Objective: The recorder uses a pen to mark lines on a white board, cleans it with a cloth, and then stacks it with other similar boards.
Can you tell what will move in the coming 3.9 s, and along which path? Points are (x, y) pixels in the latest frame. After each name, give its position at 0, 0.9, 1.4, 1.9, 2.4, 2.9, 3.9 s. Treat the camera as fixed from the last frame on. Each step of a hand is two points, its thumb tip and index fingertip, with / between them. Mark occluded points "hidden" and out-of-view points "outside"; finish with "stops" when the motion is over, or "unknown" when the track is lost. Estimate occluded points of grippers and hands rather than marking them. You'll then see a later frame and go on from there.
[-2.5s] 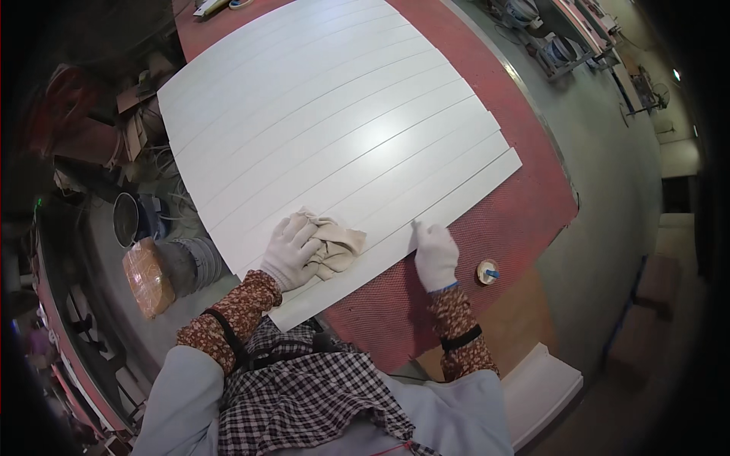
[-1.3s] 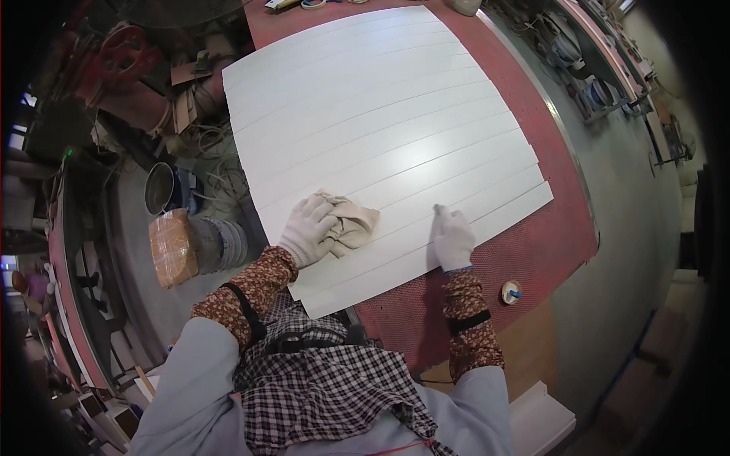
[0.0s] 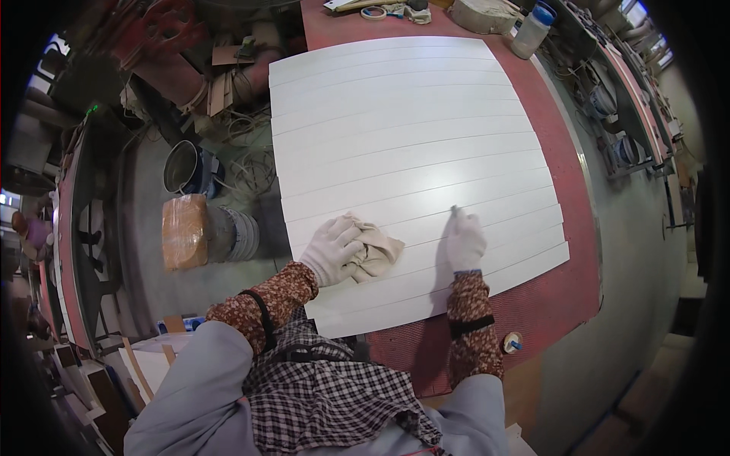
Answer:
beige cloth: (373, 251) (374, 250) (375, 248) (373, 254) (311, 265) (264, 257) (303, 276)
thin gray pen: (454, 212) (428, 191) (423, 195) (423, 177) (374, 180) (359, 191) (468, 301)
left hand: (352, 264)/(359, 247) (356, 265)/(360, 248) (356, 265)/(359, 250) (353, 270)/(354, 258) (295, 278)/(293, 270) (256, 260)/(255, 257) (290, 269)/(295, 268)
right hand: (449, 220)/(450, 220) (440, 196)/(436, 191) (439, 197)/(433, 192) (417, 185)/(416, 183) (367, 190)/(369, 187) (361, 198)/(361, 190) (457, 299)/(467, 294)

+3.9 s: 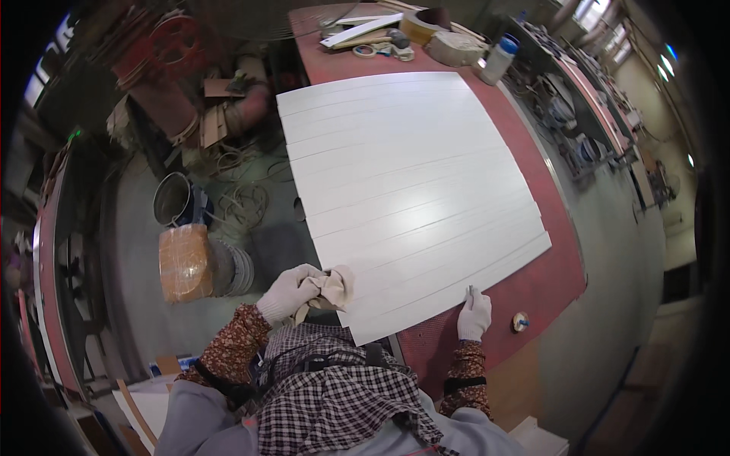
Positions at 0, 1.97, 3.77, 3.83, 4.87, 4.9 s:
beige cloth: (330, 288) (445, 204) (452, 186) (407, 149) (437, 187) (459, 222)
thin gray pen: (471, 293) (483, 316) stops
left hand: (318, 283)/(320, 283) (242, 327)/(241, 329) (220, 162)/(220, 161) (230, 153)/(229, 151) (283, 103)/(286, 101) (287, 104)/(290, 102)
right hand: (462, 293)/(470, 287) (443, 206)/(444, 201) (452, 190)/(454, 191) (398, 160)/(398, 161) (429, 184)/(424, 183) (439, 203)/(438, 204)

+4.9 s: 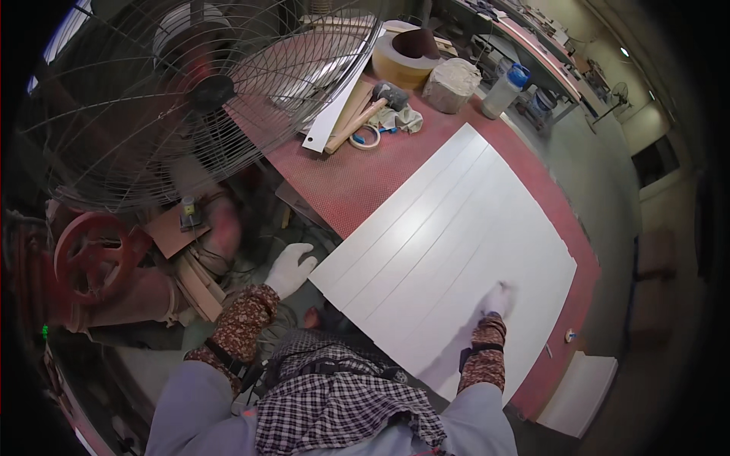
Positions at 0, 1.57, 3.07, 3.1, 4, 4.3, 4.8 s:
beige cloth: (503, 288) (407, 162) (471, 160) (456, 151) (469, 195) (494, 203) (542, 269)
left hand: (297, 262)/(291, 250) (369, 236)/(356, 208) (360, 233)/(350, 203) (360, 234)/(351, 204) (354, 231)/(346, 202) stops
right hand: (479, 277)/(477, 277) (404, 178)/(405, 177) (465, 162)/(466, 163) (456, 161)/(457, 161) (469, 209)/(470, 206) (491, 211)/(495, 208) (538, 259)/(541, 268)

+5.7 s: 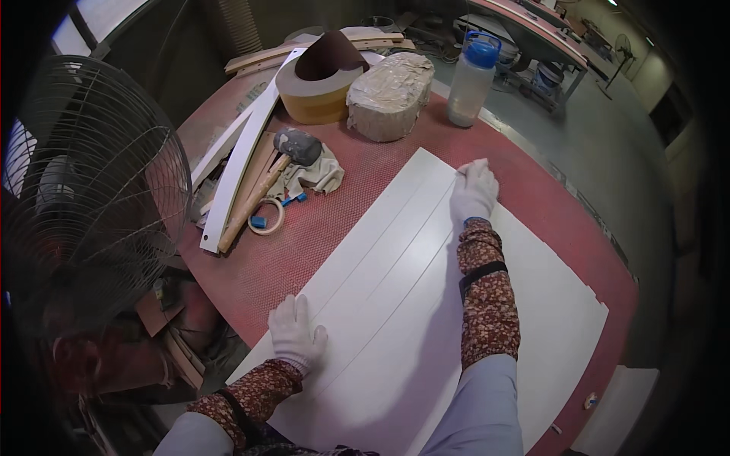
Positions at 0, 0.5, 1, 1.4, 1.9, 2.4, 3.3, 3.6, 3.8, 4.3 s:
beige cloth: (469, 171) (399, 179) (305, 289) (387, 273) (305, 401) (325, 443) outside outside outside outside
left hand: (319, 331)/(300, 297) (323, 333)/(302, 301) (324, 323)/(306, 294) (259, 384)/(250, 362) (228, 379)/(252, 372) (245, 381)/(264, 373) (314, 420)/(309, 400) (338, 437)/(336, 413) (348, 439)/(348, 416) (353, 441)/(355, 420)
right hand: (459, 178)/(466, 169) (404, 200)/(399, 196) (328, 303)/(321, 296) (391, 281)/(390, 264) (323, 399)/(315, 394) (340, 429)/(337, 424) outside outside outside outside

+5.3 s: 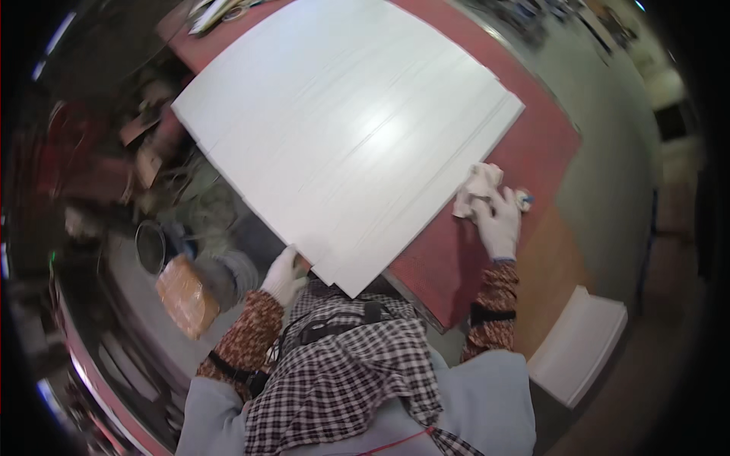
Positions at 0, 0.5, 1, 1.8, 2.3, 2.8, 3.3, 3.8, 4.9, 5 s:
small blue putty applicator: (527, 201) (527, 201) (527, 201) (531, 201) (493, 207) (338, 249) (317, 259) (311, 261) (329, 244) (327, 244)
long white slat: (413, 165) (413, 165) (413, 165) (413, 165) (413, 165) (413, 165) (400, 165) (396, 168) (385, 175) (385, 173)
left hand: (296, 242)/(301, 248) (316, 236)/(336, 232) (317, 253)/(322, 247) (308, 253)/(316, 249) (301, 243)/(317, 245) (316, 237)/(329, 244) (321, 233)/(336, 240) (323, 231)/(335, 240) (326, 236)/(337, 240) (329, 239)/(336, 240)
right hand: (483, 205)/(492, 197) (550, 207)/(567, 210) (541, 213)/(551, 208) (538, 201)/(537, 202) (510, 199)/(502, 193) (373, 242)/(372, 230) (357, 247)/(349, 233) (354, 246)/(344, 234) (377, 228)/(370, 215) (374, 226)/(368, 215)

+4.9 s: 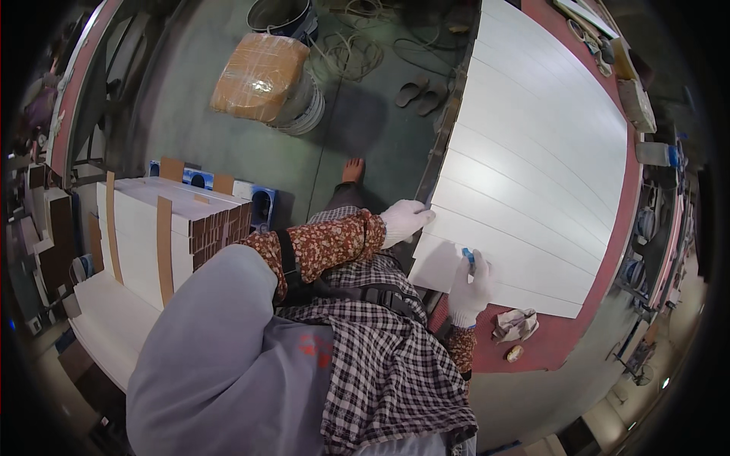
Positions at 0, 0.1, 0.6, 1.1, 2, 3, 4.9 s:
small blue putty applicator: (468, 254) (466, 252) (476, 222) (474, 185) (466, 171) (492, 209) (504, 180)
left hand: (432, 214)/(426, 220) (431, 218)/(425, 218) (442, 180)/(444, 173) (458, 133)/(454, 144) (469, 147)/(458, 159) (461, 144)/(450, 145) (481, 33)/(478, 40)
right hand: (466, 262)/(475, 251) (467, 259)/(475, 249) (478, 231)/(486, 219) (476, 193)/(483, 181) (465, 176)/(471, 163) (492, 218)/(502, 208) (504, 185)/(512, 189)

